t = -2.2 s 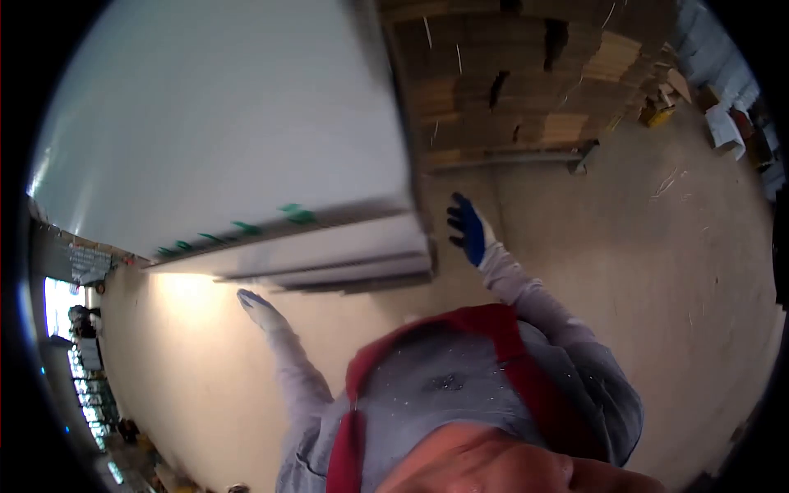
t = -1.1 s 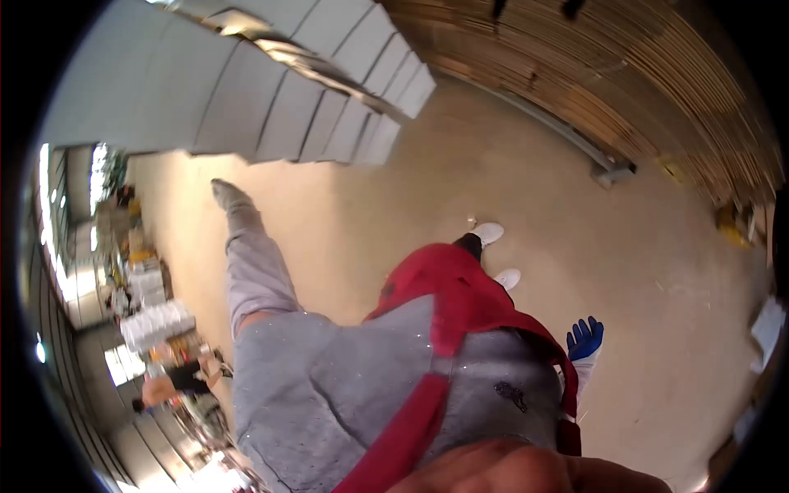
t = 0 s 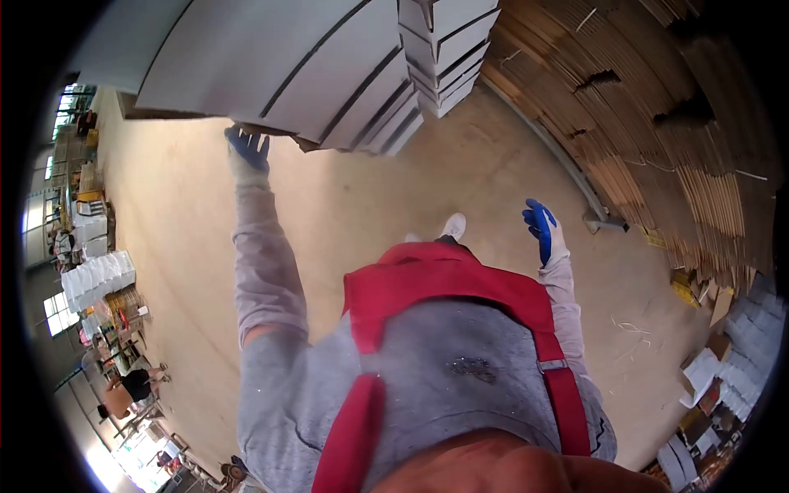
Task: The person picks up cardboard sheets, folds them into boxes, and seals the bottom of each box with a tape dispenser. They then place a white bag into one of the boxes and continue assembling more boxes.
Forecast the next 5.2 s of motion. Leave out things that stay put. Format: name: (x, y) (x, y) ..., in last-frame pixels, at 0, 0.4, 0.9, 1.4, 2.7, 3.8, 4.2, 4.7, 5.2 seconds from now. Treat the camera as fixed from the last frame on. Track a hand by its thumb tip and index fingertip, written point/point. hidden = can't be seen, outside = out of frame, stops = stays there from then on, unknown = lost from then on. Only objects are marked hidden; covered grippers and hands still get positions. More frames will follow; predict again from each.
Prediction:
left hand: (225, 129)/(239, 122) (250, 128)/(242, 118) (251, 129)/(264, 130) (396, 212)/(390, 215) (666, 311)/(660, 312) (709, 280)/(708, 272) (722, 246)/(724, 234) (707, 266)/(706, 258) (700, 277)/(696, 275)
right hand: (537, 207)/(527, 202) (516, 184)/(507, 182) (485, 260)/(480, 256) (549, 366)/(542, 357) (681, 379)/(680, 374) (711, 336)/(705, 337) (711, 324)/(707, 325) (721, 294)/(721, 295) (726, 276)/(728, 273)

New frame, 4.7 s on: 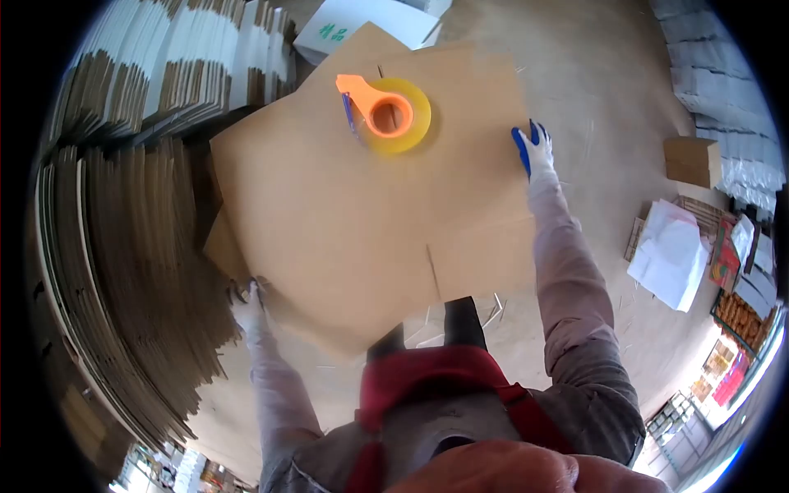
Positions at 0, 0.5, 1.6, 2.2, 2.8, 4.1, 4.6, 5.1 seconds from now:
small stack of flat brown cardboard sheets: (376, 197) (361, 201) (388, 231) (393, 239) (394, 247) (421, 263) (417, 270) (427, 284)
left hand: (254, 281)/(234, 282) (265, 315)/(267, 311) (242, 274)/(256, 271) (277, 153)/(271, 151) (281, 145)/(272, 134) (330, 146)/(317, 145) (327, 144)/(316, 144) (348, 135)/(341, 133)
right hand: (514, 134)/(532, 125) (437, 106)/(451, 80) (542, 171)/(519, 168) (405, 104)/(411, 91) (364, 81)/(361, 61) (405, 125)/(425, 126) (382, 129)/(386, 109) (412, 131)/(413, 113)

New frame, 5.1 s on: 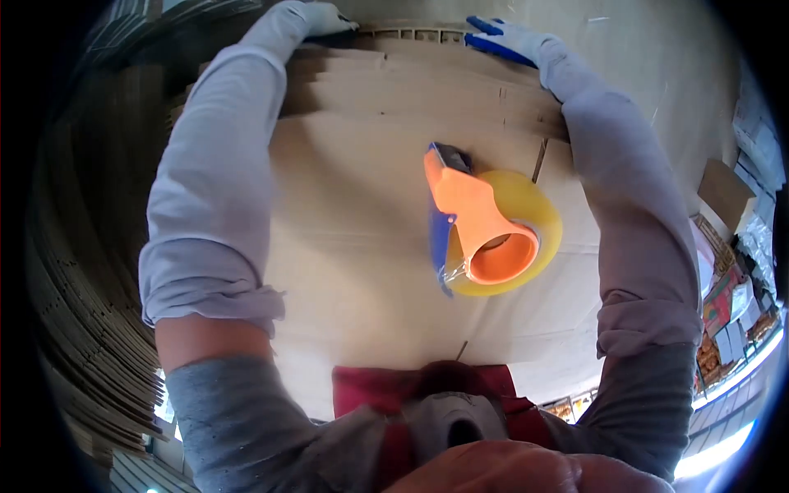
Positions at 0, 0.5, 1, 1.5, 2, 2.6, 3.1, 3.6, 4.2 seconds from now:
orange tape dispenser with yellow tape: (492, 226) (492, 226) (492, 226) (492, 226) (492, 226) (487, 247) hidden hidden hidden
small stack of flat brown cardboard sheets: (425, 240) (447, 233) (416, 219) (422, 180) (402, 154) stops
left hand: (352, 31)/(341, 26) (366, 18)/(360, 13) (211, 191)/(161, 167) (285, 344)/(252, 321) (258, 364)/(248, 346) (296, 420)/(292, 404) (142, 465)/(132, 470) (112, 448)/(98, 445) (96, 419)/(91, 421)
right hand: (465, 45)/(467, 19) (687, 177)/(699, 134) (574, 308)/(575, 294) (590, 306)/(589, 287) (475, 344)/(498, 309) (459, 263)/(454, 236) unknown

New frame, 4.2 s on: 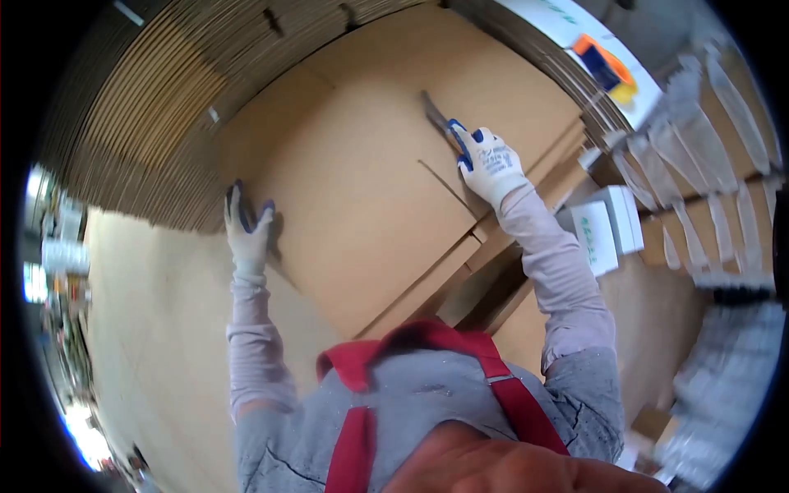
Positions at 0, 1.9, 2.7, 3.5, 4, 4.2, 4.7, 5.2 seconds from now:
knife with wooden handle: (446, 128) hidden hidden (555, 22) stops
thick bundle of flat brown cardboard sheets: (388, 166) (366, 179) (363, 219) (411, 309) (410, 335) (453, 383) (557, 449) (550, 383)
left hand: (266, 208)/(239, 189) (218, 184)/(223, 181) (224, 161)/(229, 153) (231, 230)/(243, 225) (242, 275)/(258, 271) (256, 291)/(267, 285) (515, 381)/(527, 341) (537, 318)/(560, 299)
right hand: (464, 165)/(465, 129) (569, 209)/(574, 197) (522, 314)/(502, 292) (482, 386)/(491, 354) (489, 383)/(502, 355) (501, 420)/(516, 392) (501, 491)/(517, 488) (486, 426)/(486, 423)

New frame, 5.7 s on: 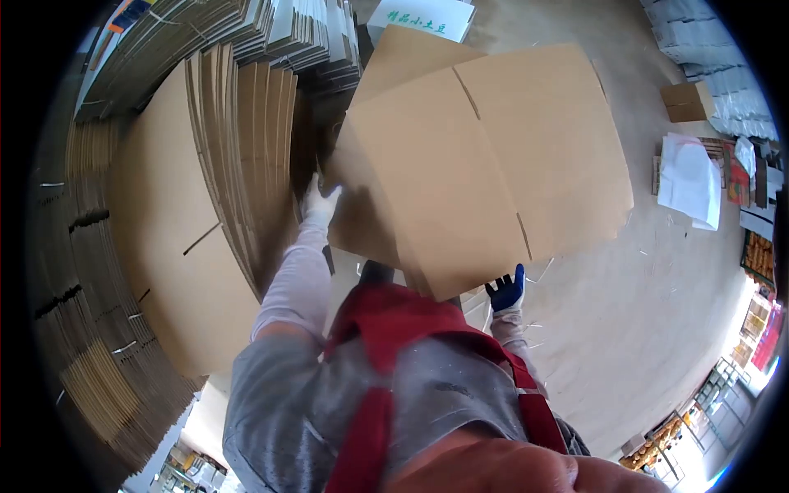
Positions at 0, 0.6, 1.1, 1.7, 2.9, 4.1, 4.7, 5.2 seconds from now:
thick bundle of flat brown cardboard sheets: (491, 166) (497, 162) (510, 159) (518, 176) (530, 149) stops
single flat brown cardboard sheet: (360, 191) (347, 174) (160, 86) (174, 250) (175, 294) (224, 252) (202, 247) (205, 222)
left hand: (340, 189)/(313, 173) (310, 206)/(306, 191) unknown
right hand: (522, 268)/(520, 266) (542, 254)/(532, 241) (516, 240)/(524, 238) (557, 266)/(549, 251) (280, 292)/(277, 282) (332, 222)/(317, 220) (297, 233)/(293, 218) unknown

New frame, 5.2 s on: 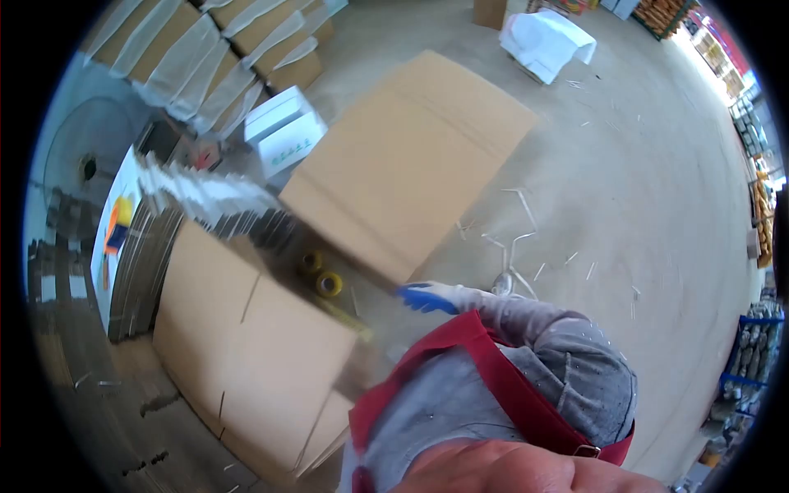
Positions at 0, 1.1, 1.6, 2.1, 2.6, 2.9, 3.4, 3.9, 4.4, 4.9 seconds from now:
crate topped with white bags: (546, 43) (546, 43) (554, 41) (569, 59) (618, 92) (618, 86) (612, 81) (605, 75) (596, 68) (596, 68)

